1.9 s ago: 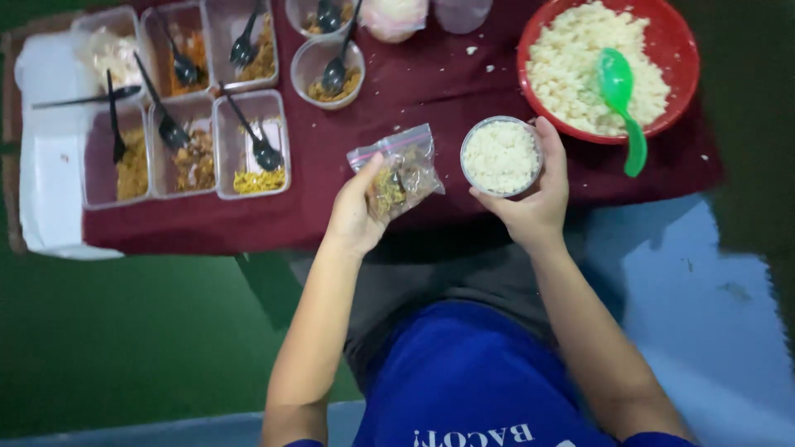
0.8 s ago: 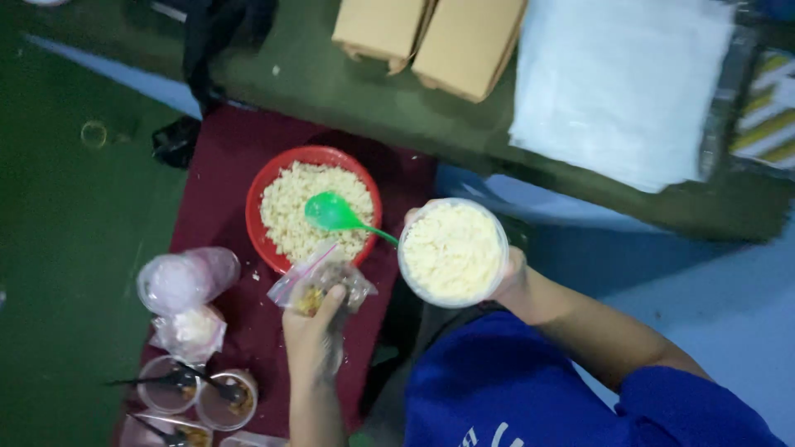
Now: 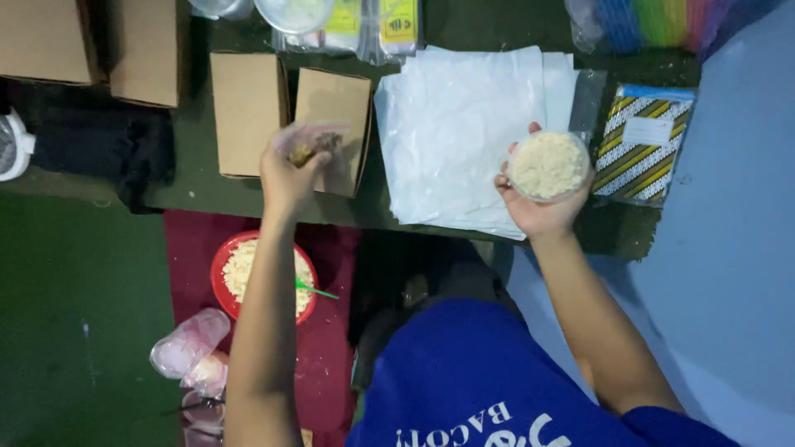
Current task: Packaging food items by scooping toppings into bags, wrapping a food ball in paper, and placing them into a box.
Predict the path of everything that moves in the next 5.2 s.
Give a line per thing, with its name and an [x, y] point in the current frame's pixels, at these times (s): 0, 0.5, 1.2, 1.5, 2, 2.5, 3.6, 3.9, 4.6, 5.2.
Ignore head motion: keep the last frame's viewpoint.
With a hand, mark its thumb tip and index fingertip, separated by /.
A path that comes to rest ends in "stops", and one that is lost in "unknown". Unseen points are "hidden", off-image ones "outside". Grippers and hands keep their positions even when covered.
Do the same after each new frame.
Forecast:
small zip bags of toppings: [311, 145] [313, 146] [313, 146] [313, 146] [313, 146] [313, 146] [313, 146] [313, 146] [283, 166] [188, 157]
clear plastic cup: [547, 166] [619, 203] [611, 239] [604, 220] [480, 148] stops
molded rice ball: [547, 165] [619, 201] [611, 238] [604, 219] [479, 150] stops
brown cardboard food box: [333, 128] [333, 128] [333, 128] [333, 128] [333, 128] [333, 128] [306, 149] [311, 149] [306, 151] [295, 144]
brown cardboard food box: [250, 113] [250, 113] [250, 113] [250, 113] [250, 113] [250, 113] [204, 141] stops
left hand: [333, 156]/[303, 126] [458, 214]/[456, 185] [451, 233]/[462, 222] [449, 219]/[462, 187] [443, 213]/[445, 182] [269, 165]/[251, 148] [223, 200]/[186, 160] [243, 184]/[223, 172] [281, 193]/[259, 142] [203, 166]/[189, 151]
right hand: [589, 160]/[536, 125] [656, 213]/[616, 168] [638, 265]/[609, 219] [661, 238]/[622, 198] [448, 161]/[481, 127] [435, 185]/[477, 140] [332, 178]/[342, 146] [336, 180]/[348, 148] [338, 181]/[342, 167] [365, 182]/[364, 160]

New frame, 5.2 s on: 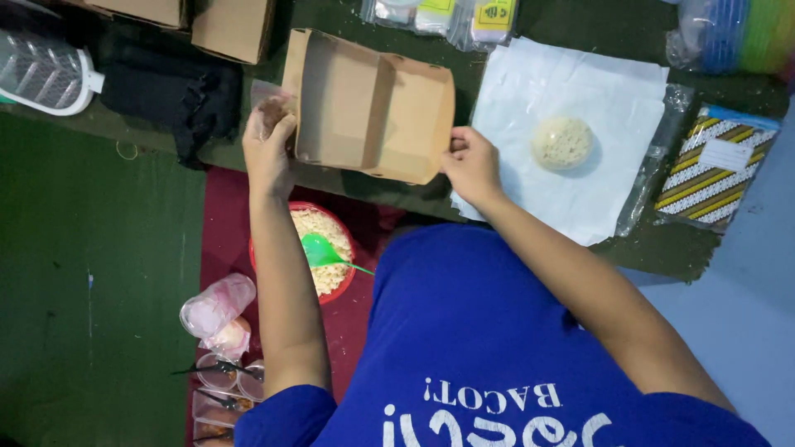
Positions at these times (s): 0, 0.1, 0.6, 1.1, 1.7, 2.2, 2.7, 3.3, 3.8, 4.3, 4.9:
small zip bags of toppings: [268, 107] [267, 118] [454, 152] [528, 137] [433, 98] [441, 91] stops
brown cardboard food box: [376, 109] [385, 110] [394, 105] stops
left hand: [291, 115]/[280, 98] [283, 117]/[267, 109] [455, 153]/[448, 143] [528, 118]/[532, 112] [455, 111]/[438, 95] [425, 98]/[432, 76] [432, 131]/[434, 86] [444, 174]/[435, 147] [522, 188]/[532, 165] [547, 109]/[579, 102] [533, 157]/[583, 99]
right hand: [443, 157]/[445, 135] [456, 154]/[458, 133] [457, 175]/[464, 145] [570, 119]/[562, 126] [527, 141]/[528, 133] [496, 166]/[494, 159] [475, 179]/[480, 141] [445, 189]/[448, 170] [540, 171]/[609, 116] [542, 168]/[592, 118] [541, 184]/[582, 128]

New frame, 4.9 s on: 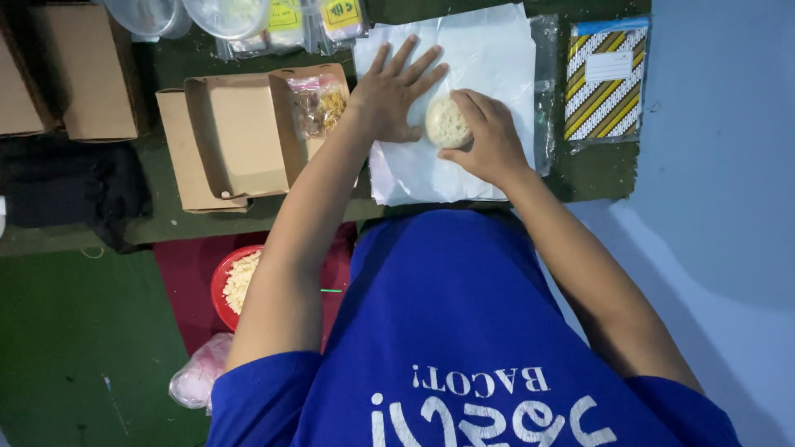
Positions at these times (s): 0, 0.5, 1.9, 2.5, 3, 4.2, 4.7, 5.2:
clear plastic cup: [450, 122] [446, 127] [446, 117] [454, 144] [616, 85] [630, 80] stops
left hand: [423, 136]/[445, 66] [424, 154]/[414, 113] [440, 132]/[422, 101] [450, 160]/[435, 122] [403, 71]/[393, 74] [393, 184]/[385, 181] [422, 157]/[417, 150] [414, 127]/[406, 134]
right hand: [440, 158]/[453, 94] [442, 161]/[449, 102] [457, 131]/[459, 92] [460, 163]/[467, 122] [587, 110]/[588, 100] [506, 157]/[504, 153] [500, 116]/[497, 113] [506, 86]/[524, 90]

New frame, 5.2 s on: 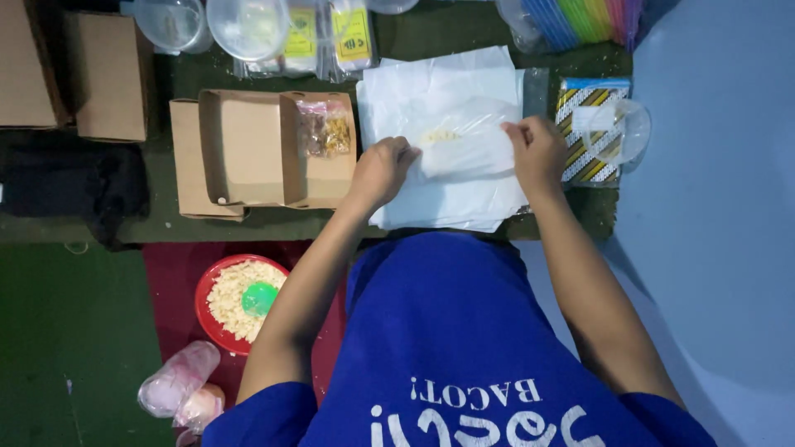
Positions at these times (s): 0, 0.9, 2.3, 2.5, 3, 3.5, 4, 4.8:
white wrapping paper sheet: [445, 130] [443, 131] [436, 136] [435, 136] [458, 130] [464, 136] [476, 99] [513, 73]
left hand: [415, 153]/[406, 158] [406, 121]/[405, 91] [406, 162]/[401, 165] [413, 158]/[407, 159] [437, 163]/[432, 126] [446, 187]/[436, 150] [464, 136]/[432, 78] [480, 136]/[488, 124]
right hand: [503, 124]/[519, 129] [477, 139]/[463, 120] [462, 171]/[441, 152] [467, 163]/[448, 152] [470, 166]/[480, 172] [478, 179]/[485, 181] [473, 111]/[481, 106] [482, 94]/[499, 72]

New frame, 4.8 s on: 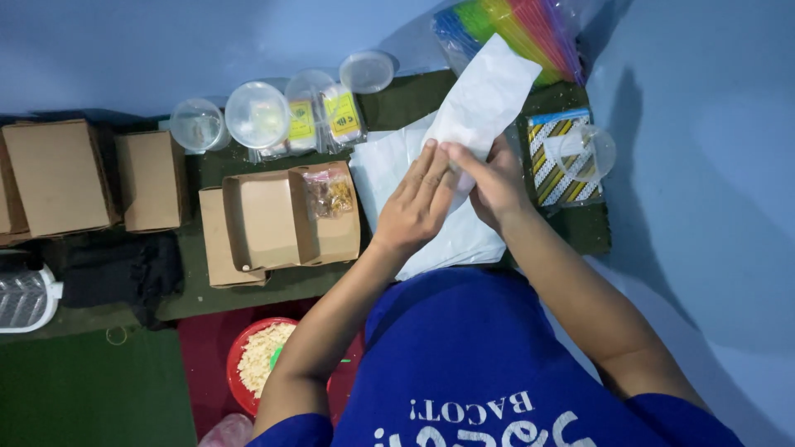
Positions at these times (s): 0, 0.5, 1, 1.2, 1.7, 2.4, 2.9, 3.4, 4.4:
white wrapping paper sheet: [472, 124] [475, 128] [438, 156] [434, 173] [440, 169] [463, 141] [470, 149] [433, 180] [432, 178]
left hand: [450, 178]/[456, 167] [442, 236]/[433, 239] [452, 158]/[438, 155] [399, 109]/[405, 107] [382, 108]/[361, 89] [440, 231]/[427, 217] [444, 259]/[433, 246] [425, 138]/[413, 126] [428, 176]/[409, 154]
right hand: [451, 144]/[463, 126] [458, 142]/[476, 116] [438, 207]/[465, 129] [437, 209]/[447, 152] [436, 190]/[440, 166] [454, 144]/[467, 125] [461, 165]/[472, 138] [437, 221]/[457, 137] [442, 218]/[455, 131]

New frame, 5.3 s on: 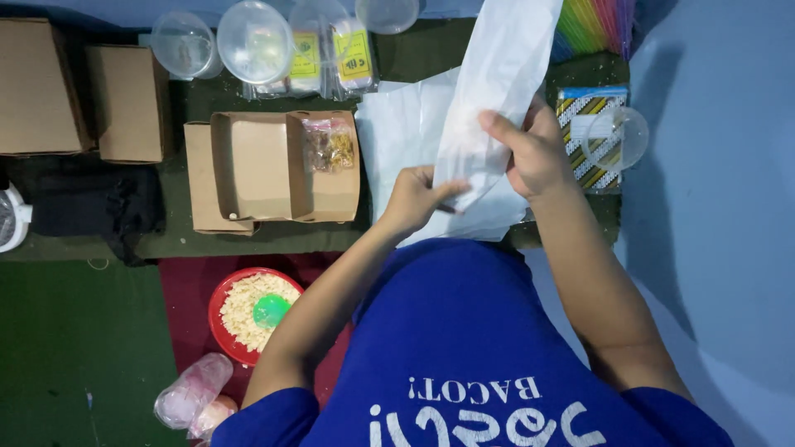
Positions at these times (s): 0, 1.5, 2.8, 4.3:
white wrapping paper sheet: [491, 109] [438, 146] [474, 103] [448, 145]
left hand: [474, 186]/[465, 185] [413, 89]/[406, 97] [464, 213]/[444, 207] [454, 156]/[443, 146]
right hand: [478, 112]/[498, 88] [449, 188]/[456, 156] [471, 117]/[485, 98] [470, 124]/[482, 104]

